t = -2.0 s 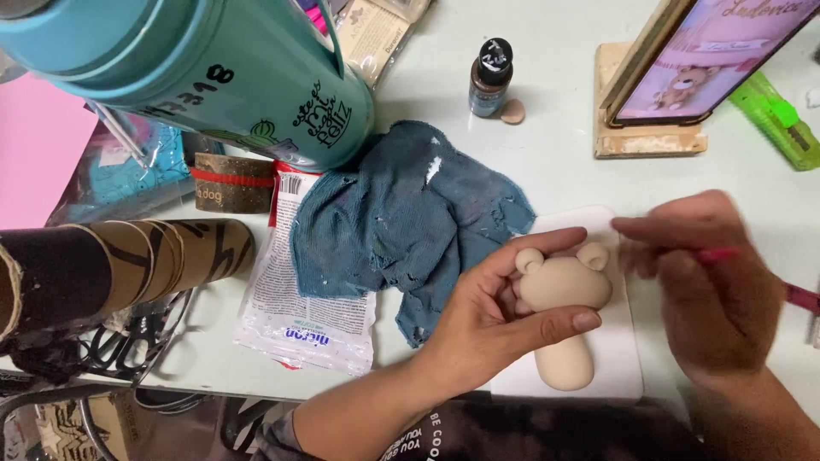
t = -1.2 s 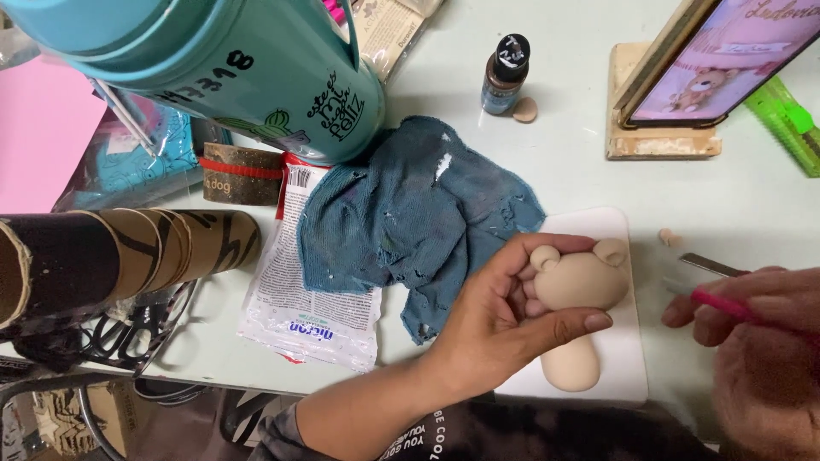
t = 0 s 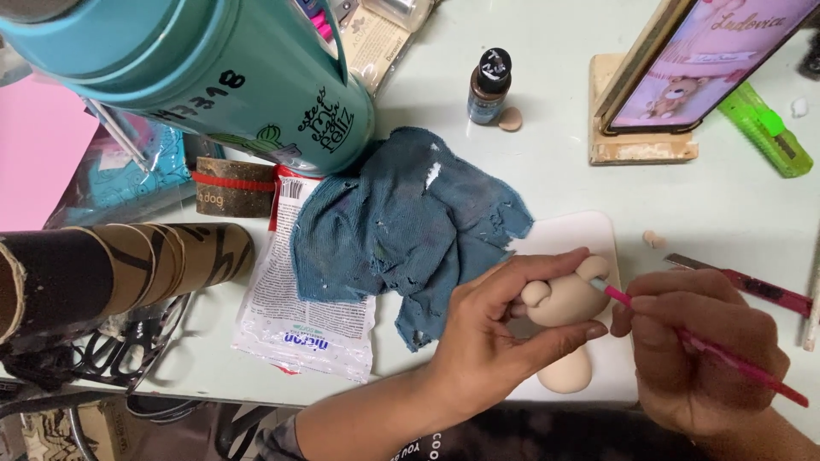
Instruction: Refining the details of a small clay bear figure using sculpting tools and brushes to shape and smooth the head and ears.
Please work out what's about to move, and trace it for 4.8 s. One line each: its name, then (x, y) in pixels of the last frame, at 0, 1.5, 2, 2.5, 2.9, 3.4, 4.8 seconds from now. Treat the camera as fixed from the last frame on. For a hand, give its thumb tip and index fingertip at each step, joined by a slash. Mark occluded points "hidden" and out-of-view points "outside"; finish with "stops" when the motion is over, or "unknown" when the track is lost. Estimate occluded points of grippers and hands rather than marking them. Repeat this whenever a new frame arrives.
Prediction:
beige clay bear head: (565, 297) (587, 313) (592, 321) (590, 316) (585, 314) (586, 309) (602, 328)
pink silicone-tipped sculpting tool: (701, 342) (722, 240) (676, 243) (672, 242) (699, 242) (681, 249) (677, 255)
left hand: (592, 331)/(579, 257) (608, 368)/(588, 280) (601, 378)/(570, 292) (606, 373)/(601, 273) (607, 367)/(604, 281) (608, 358)/(599, 272) (613, 383)/(613, 299)
right hand: (642, 309)/(638, 306) (676, 273)/(709, 270) (636, 307)/(682, 276) (647, 300)/(672, 274) (658, 280)/(693, 278) (641, 290)/(685, 295) (662, 307)/(686, 298)

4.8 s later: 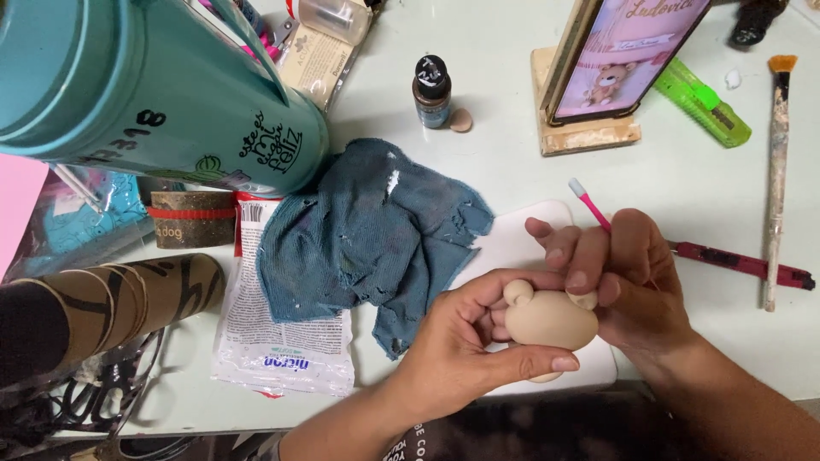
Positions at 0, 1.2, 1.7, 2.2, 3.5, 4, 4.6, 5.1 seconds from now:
beige clay bear head: (551, 319) (540, 315) (546, 312) (546, 316) (526, 294) (521, 289) (511, 285) (510, 287)
pink silicone-tipped sculpting tool: (615, 239) (652, 255) (653, 242) (656, 238) (676, 221) stops
paint-stained wooden paintbrush: (776, 183) (776, 183) (776, 183) (776, 183) (776, 183) (734, 309) (680, 358) (684, 313)
left hand: (564, 372)/(561, 289) (522, 337)/(532, 288) (560, 356)/(549, 284) (556, 370)/(546, 285) (503, 281)/(531, 249) (503, 285)/(533, 243) (500, 294)/(526, 237) (508, 302)/(531, 242)
right hand: (603, 292)/(630, 279) (593, 308)/(646, 309) (603, 290)/(655, 292) (619, 294)/(661, 286) (738, 225)/(773, 223) (693, 345)/(681, 336) (641, 343)/(624, 329) (663, 270)/(648, 295)

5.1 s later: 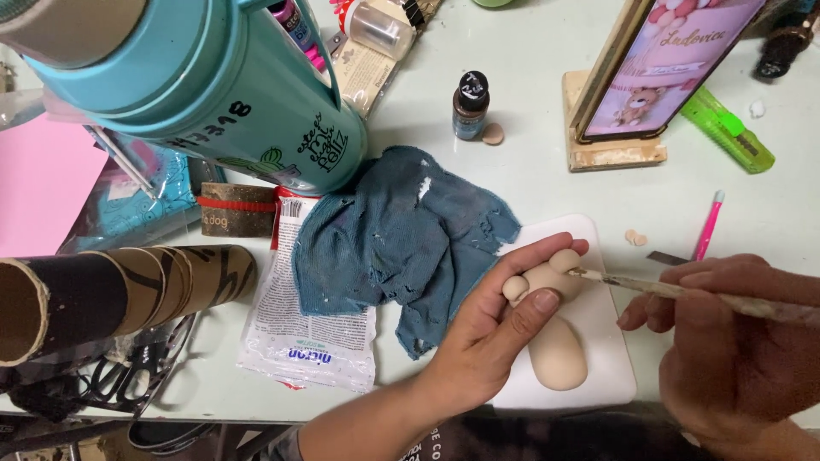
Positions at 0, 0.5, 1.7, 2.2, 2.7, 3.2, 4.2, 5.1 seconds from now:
paint-stained wooden paintbrush: hidden (731, 320) (711, 283) (716, 271) (718, 268) (720, 257) hidden (769, 183)
left hand: (548, 296)/(569, 243) (548, 296)/(567, 241) (567, 319)/(568, 247) (567, 320)/(571, 250) (568, 321)/(572, 250) (570, 322)/(573, 251) (564, 323)/(565, 254) (571, 324)/(570, 248)
right hand: (695, 277)/(679, 301) (669, 277)/(642, 314) (735, 260)/(709, 316) (729, 242)/(685, 299) (725, 238)/(681, 294) (715, 231)/(691, 271) unknown

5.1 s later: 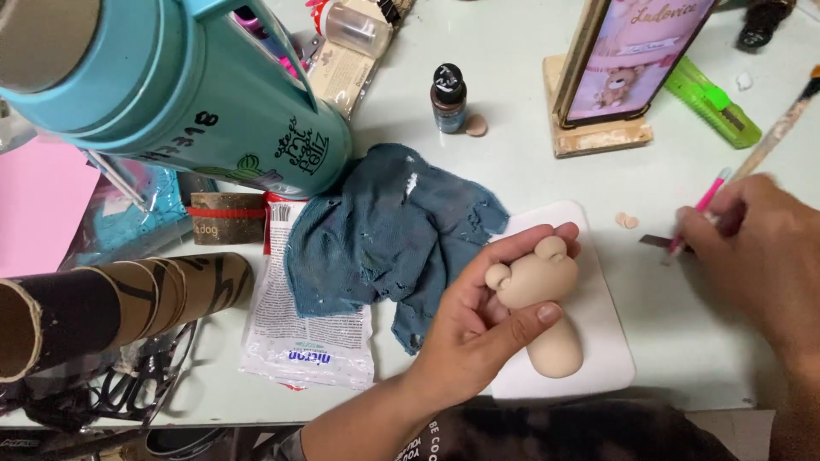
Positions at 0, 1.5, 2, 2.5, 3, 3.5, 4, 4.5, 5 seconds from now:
pink silicone-tipped sculpting tool: (697, 213) (640, 305) (629, 312) (664, 338) (648, 314) (648, 314) (644, 322) (643, 328) (644, 337)
paint-stained wooden paintbrush: (758, 156) (743, 173) stops
right hand: (686, 210)/(713, 228) (633, 330)/(640, 319) (620, 331)/(628, 323) (684, 372)/(653, 340) (674, 362)/(673, 342) (654, 352)/(652, 341) (647, 362)/(642, 342) (642, 369)/(640, 345) (642, 378)/(647, 355)

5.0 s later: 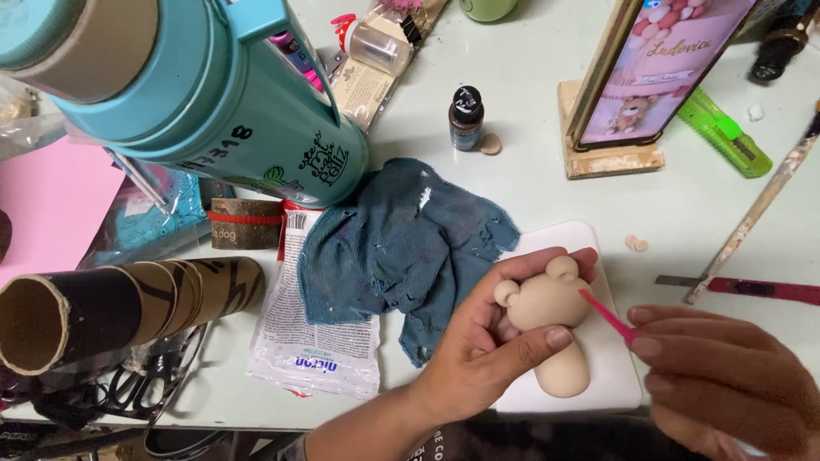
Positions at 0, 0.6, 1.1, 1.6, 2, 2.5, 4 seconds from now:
pink silicone-tipped sculpting tool: (664, 366) (645, 359) stops
right hand: (652, 405)/(657, 382) (626, 400)/(640, 372) (623, 389)/(638, 370) (624, 393)/(645, 372) (626, 391)/(645, 368) (632, 393)/(648, 364) (623, 384)/(643, 367)

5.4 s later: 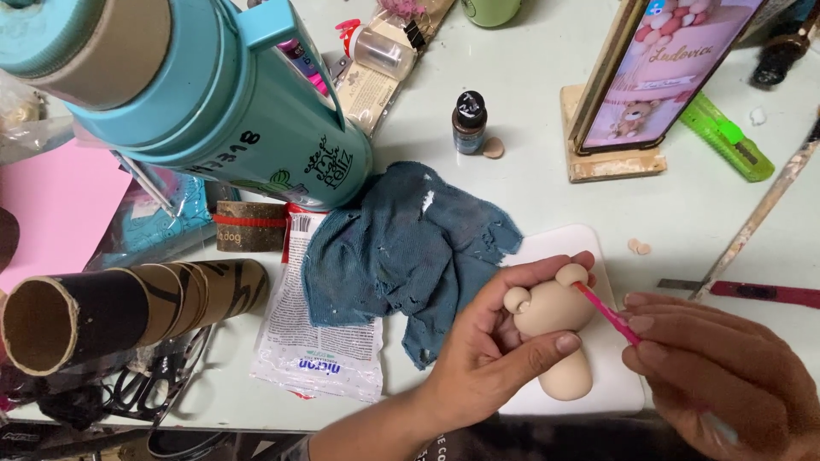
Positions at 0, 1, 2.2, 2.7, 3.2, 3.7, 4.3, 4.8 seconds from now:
beige clay bear head: (553, 305) (553, 307) (551, 307) (550, 307) (555, 310) (576, 331) (574, 331) (537, 308)
pink silicone-tipped sculpting tool: (660, 364) (669, 365) (631, 371) (630, 369) (704, 369) (701, 298) (679, 297) (747, 320)
left hand: (569, 344)/(566, 266) (570, 346)/(568, 269) (571, 344)/(564, 265) (572, 344)/(564, 260) (572, 350)/(565, 269) (580, 370)/(561, 279) (580, 371)/(558, 276) (562, 348)/(550, 263)
right hand: (632, 359)/(648, 348) (635, 357)/(661, 354) (619, 371)/(613, 359) (618, 374)/(612, 358) (694, 408)/(691, 383) (633, 341)/(620, 303) (625, 337)/(614, 309) (750, 318)/(711, 295)

